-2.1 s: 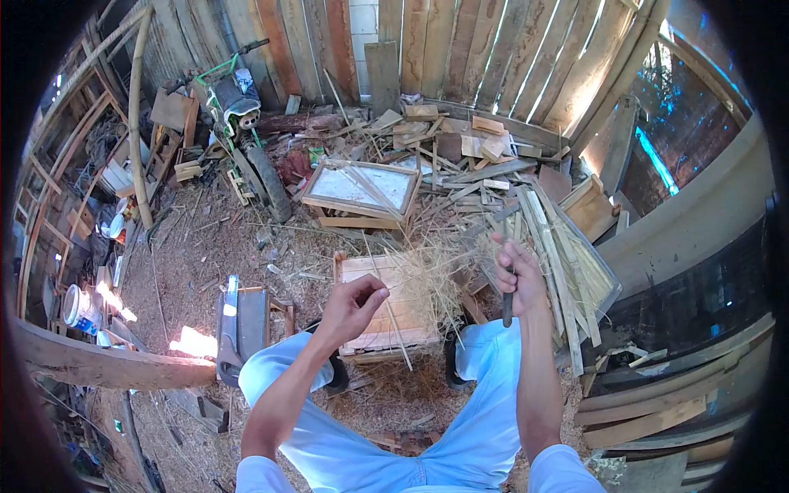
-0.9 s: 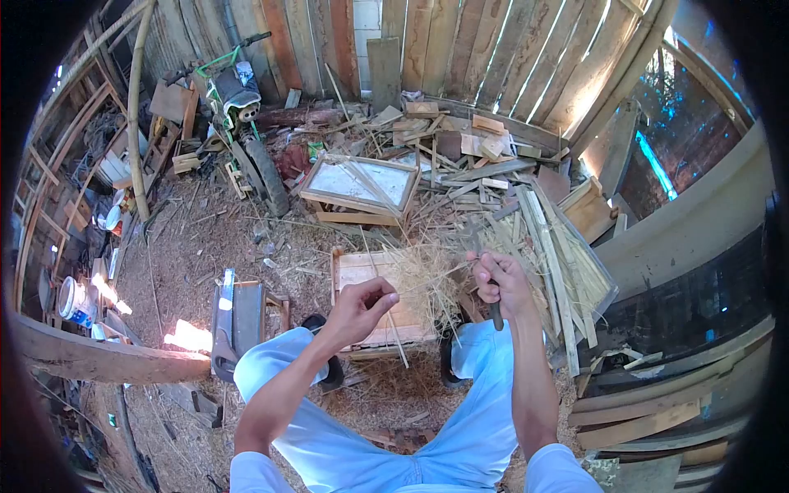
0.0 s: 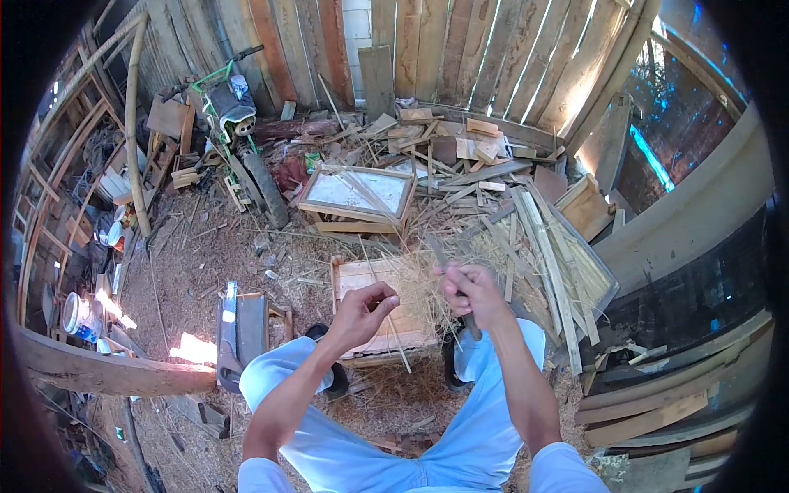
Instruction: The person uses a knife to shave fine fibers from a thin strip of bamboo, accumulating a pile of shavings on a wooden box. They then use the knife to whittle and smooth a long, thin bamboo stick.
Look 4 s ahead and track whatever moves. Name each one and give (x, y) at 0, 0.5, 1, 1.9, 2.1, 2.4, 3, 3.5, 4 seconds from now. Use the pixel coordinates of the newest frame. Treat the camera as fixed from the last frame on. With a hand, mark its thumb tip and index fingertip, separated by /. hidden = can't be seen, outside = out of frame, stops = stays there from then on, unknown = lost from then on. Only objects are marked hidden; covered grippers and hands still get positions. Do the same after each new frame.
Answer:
knife with dark handle: (454, 283) (444, 293) (458, 284) (444, 290) (477, 276) (505, 269) (443, 284) (528, 252) (423, 288)
long thin bamboo stick: (404, 293) (400, 289) (403, 292) (396, 293) (388, 294) (375, 289) (392, 298) (361, 297) (378, 295)
left hand: (397, 296)/(394, 300) (393, 290)/(391, 291) (400, 294)/(395, 295) (398, 292)/(394, 289) (391, 292)/(386, 290) (375, 284)/(374, 284) (401, 295)/(400, 294) (375, 291)/(373, 292) (399, 294)/(401, 290)
right hand: (451, 266)/(437, 271) (441, 281)/(426, 267) (456, 266)/(440, 267) (437, 274)/(423, 272) (479, 250)/(464, 244) (503, 244)/(491, 232) (444, 271)/(429, 274) (531, 229)/(521, 225) (419, 278)/(406, 276)

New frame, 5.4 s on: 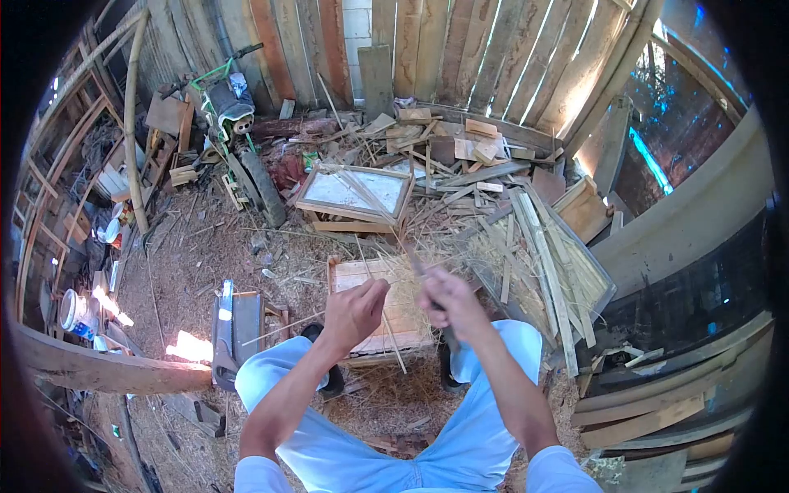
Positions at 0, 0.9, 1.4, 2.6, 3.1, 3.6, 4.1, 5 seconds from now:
knife with dark handle: (430, 293) (478, 272) (475, 276) (449, 278) (465, 265) (414, 282) (422, 283) (417, 290)
long thin bamboo stick: (360, 297) (358, 290) (367, 297) (349, 254) (410, 259) (414, 235) (441, 249) (448, 270)
left hand: (381, 291)/(383, 289) (371, 288)/(370, 287) (383, 298)/(382, 296) (285, 231)/(290, 232) (338, 271)/(340, 268) (375, 274)/(380, 277) (395, 293)/(398, 297) (400, 300)/(399, 302)
right hand: (433, 277)/(419, 267) (485, 249)/(471, 240) (481, 250)/(467, 251) (440, 272)/(439, 267) (464, 256)/(462, 246) (416, 278)/(413, 253) (419, 275)/(404, 273) (422, 282)/(407, 286)

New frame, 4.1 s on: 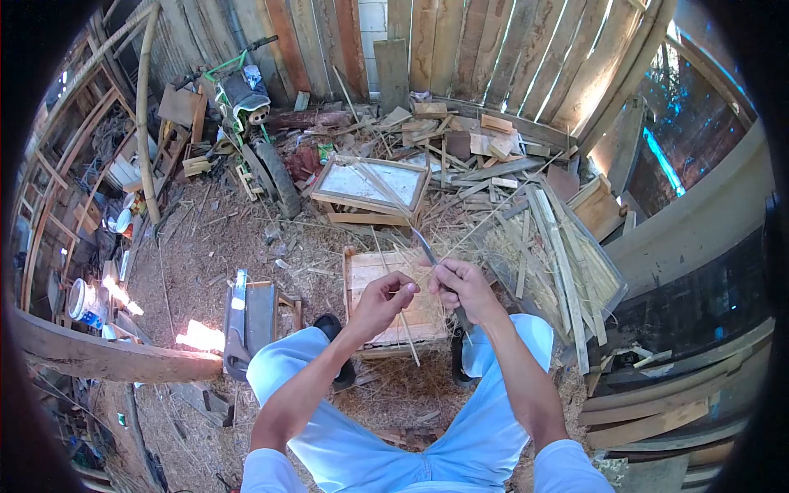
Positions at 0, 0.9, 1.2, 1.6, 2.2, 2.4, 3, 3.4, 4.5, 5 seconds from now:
knife with dark handle: (441, 275) (437, 282) (438, 282) (470, 272) (472, 273) (493, 267) (533, 260) (517, 258) (480, 255) (566, 249)
long thin bamboo stick: (461, 242) (468, 262) (459, 267) (457, 270) (456, 267) (453, 267) (441, 261) (417, 248) (454, 255) (392, 270)
left hand: (414, 285)/(417, 288) (420, 292)/(418, 293) (424, 290)/(423, 286) (415, 297)/(416, 293) (407, 293)/(410, 289) (393, 294)/(396, 289) (350, 281)/(355, 278) (335, 255)/(332, 257) (386, 282)/(382, 288) (308, 274)/(307, 280)
right hand: (439, 266)/(424, 265) (442, 274)/(426, 277) (441, 274)/(426, 282) (469, 257)/(454, 264) (472, 256)/(457, 263) (496, 248)/(480, 251) (539, 237)/(526, 236) (517, 240)/(503, 232) (480, 239)/(466, 241) (576, 226)/(564, 221)

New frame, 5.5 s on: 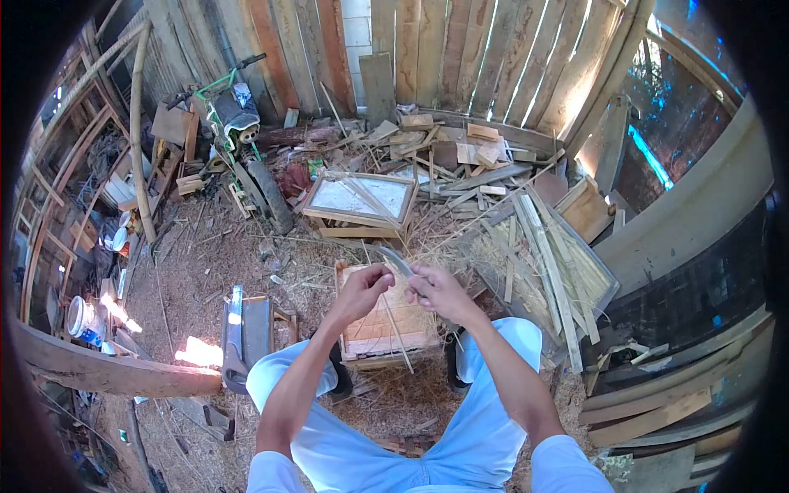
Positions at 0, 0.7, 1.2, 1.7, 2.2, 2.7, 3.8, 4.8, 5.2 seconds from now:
knife with dark handle: (413, 277) (419, 280) (429, 282) (438, 281) (454, 266) (463, 273) (436, 279) (454, 274) (452, 272)
long thin bamboo stick: (413, 266) (396, 273) (390, 278) (390, 278) (389, 275) (382, 273) (402, 275) stops
left hand: (391, 279)/(391, 281) (395, 281)/(397, 275) (388, 282)/(389, 280) (386, 283)/(387, 281) (375, 284)/(375, 282) (368, 282)/(369, 279) (393, 286)/(396, 279) (379, 284)/(384, 280) (376, 284)/(380, 280)
right hand: (412, 275)/(404, 272) (416, 268)/(402, 270) (429, 264)/(414, 265) (439, 259)/(422, 261) (455, 251)/(439, 255) (463, 252)/(447, 252) (435, 266)/(420, 266) (459, 257)/(443, 254) (452, 257)/(437, 258)

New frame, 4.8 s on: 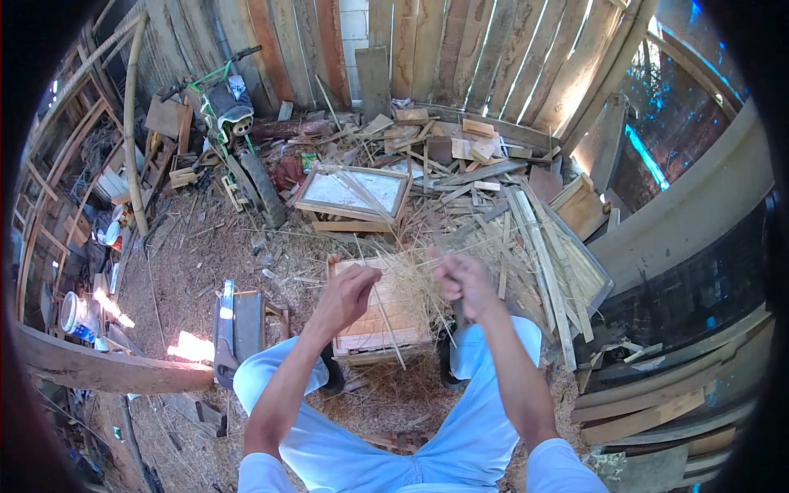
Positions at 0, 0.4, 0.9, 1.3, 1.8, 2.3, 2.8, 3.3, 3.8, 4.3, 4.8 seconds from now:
knife with dark handle: (448, 270) (446, 268) (482, 260) (484, 259) (456, 265) (486, 261) (432, 278) (452, 271) (458, 269) (452, 274) (448, 276)
long thin bamboo stick: (392, 270) (390, 271) (379, 268) (385, 267) (391, 271) (372, 276) (366, 280) stops
left hand: (372, 280)/(377, 275) (368, 279)/(372, 275) (349, 279)/(356, 273) (366, 277)/(370, 270) (368, 280)/(374, 275) (358, 284)/(360, 280) (381, 282)/(385, 276) (378, 284)/(384, 276) (377, 283)/(383, 275) stops
right hand: (453, 252)/(436, 249) (446, 253)/(431, 254) (484, 240)/(470, 241) (489, 235)/(472, 236) (458, 248)/(441, 253) (490, 239)/(476, 243) (432, 259)/(417, 263) (453, 249)/(435, 251) (458, 246)/(440, 247) (453, 254)/(436, 256) (452, 256)/(436, 258)

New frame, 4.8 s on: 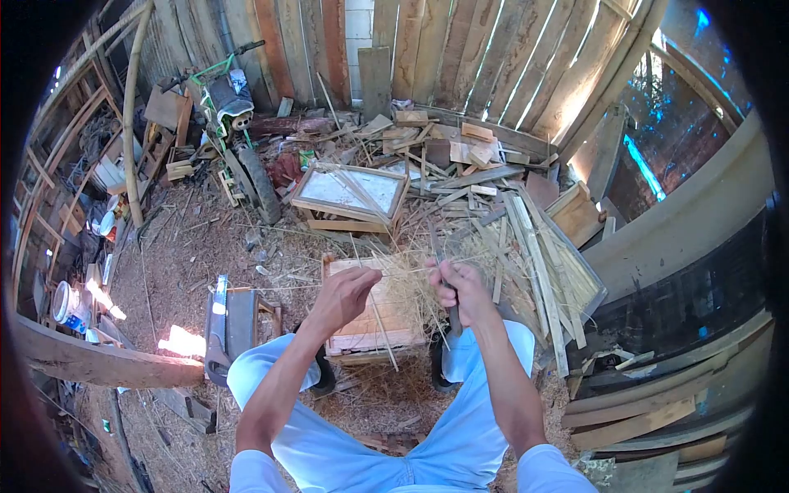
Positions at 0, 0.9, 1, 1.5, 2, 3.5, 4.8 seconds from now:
knife with dark handle: (445, 279) (460, 273) (446, 278) (438, 287) (472, 270) (473, 266) (458, 270)
left hand: (371, 281)/(376, 273) (370, 286)/(375, 277) (374, 285)/(380, 278) (373, 284)/(380, 277) (368, 288)/(374, 282) (353, 280)/(358, 277) (364, 284)/(368, 282)
right hand: (450, 259)/(433, 261) (460, 251)/(443, 253) (454, 255)/(437, 255) (441, 260)/(424, 261) (476, 249)/(460, 248) (474, 247)/(459, 243) (455, 252)/(442, 249)

